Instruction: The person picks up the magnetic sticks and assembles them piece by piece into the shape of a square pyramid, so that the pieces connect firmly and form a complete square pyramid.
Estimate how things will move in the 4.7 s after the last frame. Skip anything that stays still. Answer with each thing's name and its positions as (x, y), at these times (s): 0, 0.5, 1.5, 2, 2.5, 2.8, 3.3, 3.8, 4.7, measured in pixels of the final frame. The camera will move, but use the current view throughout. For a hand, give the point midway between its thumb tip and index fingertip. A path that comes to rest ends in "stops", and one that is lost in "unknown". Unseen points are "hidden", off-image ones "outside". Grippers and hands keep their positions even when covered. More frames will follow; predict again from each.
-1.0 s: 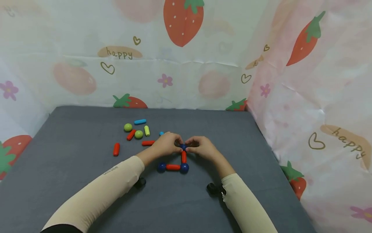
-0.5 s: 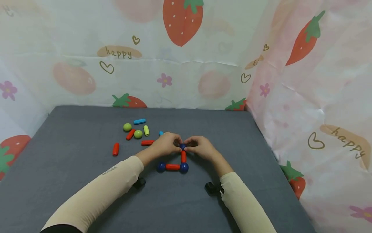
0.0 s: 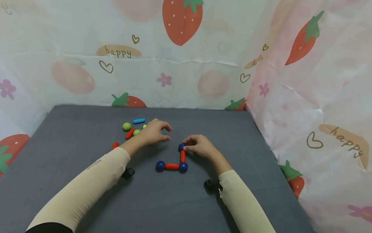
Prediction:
light blue magnetic stick: (161, 134) (162, 136) (164, 136) (165, 139) (172, 146) stops
left hand: (170, 133) (162, 132) (163, 135) (164, 138) (170, 145) (170, 146) (169, 146) (161, 144) (140, 132)

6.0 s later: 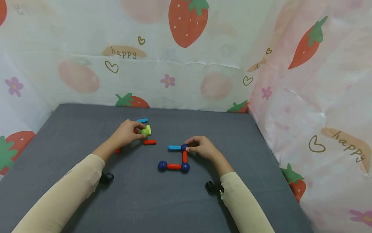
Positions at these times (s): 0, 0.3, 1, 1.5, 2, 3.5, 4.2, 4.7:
green magnetic ball: (145, 132) (150, 137) (161, 145) stops
left hand: (147, 132) (152, 136) (162, 144) (165, 145) (165, 144) (153, 138) stops

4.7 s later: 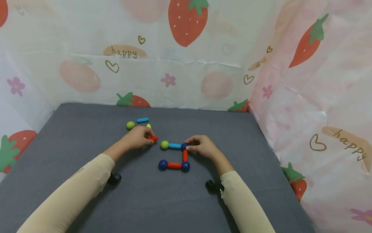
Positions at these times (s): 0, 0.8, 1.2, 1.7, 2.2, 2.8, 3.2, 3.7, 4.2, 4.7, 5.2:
red magnetic stick: (152, 138) (157, 143) (160, 148) (163, 154) stops
left hand: (155, 139) (157, 141) (160, 146) (163, 152) (164, 152) (163, 153) (160, 151) (148, 141) (131, 134) (124, 137) (124, 143)

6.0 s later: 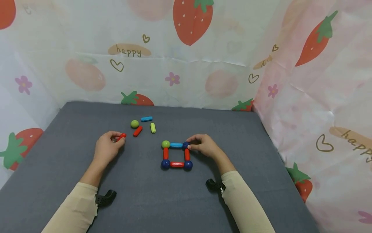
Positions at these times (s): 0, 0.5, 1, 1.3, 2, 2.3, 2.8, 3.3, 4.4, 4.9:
red magnetic stick: (121, 137) (134, 134) (154, 149) (162, 152) (166, 158) (165, 157) (166, 158) (167, 158) (167, 158) (170, 159)
left hand: (126, 136) (139, 133) (155, 146) (163, 150) (166, 155) (166, 154) (165, 141) (167, 142) stops
right hand: (185, 143) (185, 142) (185, 142) (185, 143) (185, 143) (185, 142) (185, 142) (185, 142) (188, 160) (189, 158)

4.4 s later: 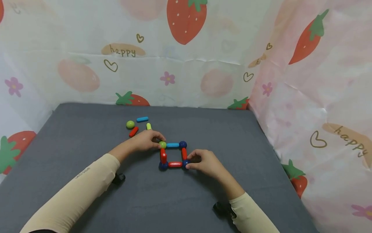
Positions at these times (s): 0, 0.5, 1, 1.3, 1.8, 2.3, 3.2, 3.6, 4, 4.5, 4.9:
light blue magnetic stick: (173, 145) (171, 145) (164, 146) (162, 148) stops
green magnetic ball: (162, 145) (161, 147) (157, 153) (158, 157) (162, 159) stops
red magnetic stick: (162, 152) (163, 155) (164, 160) (168, 160) (173, 160) stops
red magnetic stick: (164, 158) (166, 159) (174, 160) (180, 157) (185, 154) stops
left hand: (163, 143) (162, 144) (158, 151) (158, 153) (162, 157) (163, 156) (160, 152) (153, 137) (150, 127) (153, 129) (154, 127)
right hand: (185, 160) (185, 158) (185, 148) (183, 142) (182, 138) stops

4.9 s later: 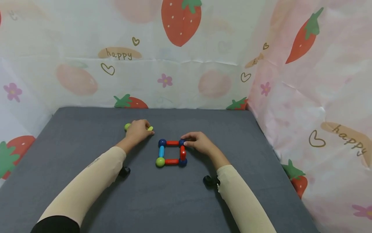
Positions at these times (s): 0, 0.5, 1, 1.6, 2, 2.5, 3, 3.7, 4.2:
yellow-green magnetic stick: (150, 129) (151, 129) (153, 126) (154, 131) (158, 140) (161, 152) (160, 156) stops
left hand: (152, 129) (152, 128) (154, 126) (155, 131) (159, 138) (161, 149) (161, 153) (159, 148) (163, 138)

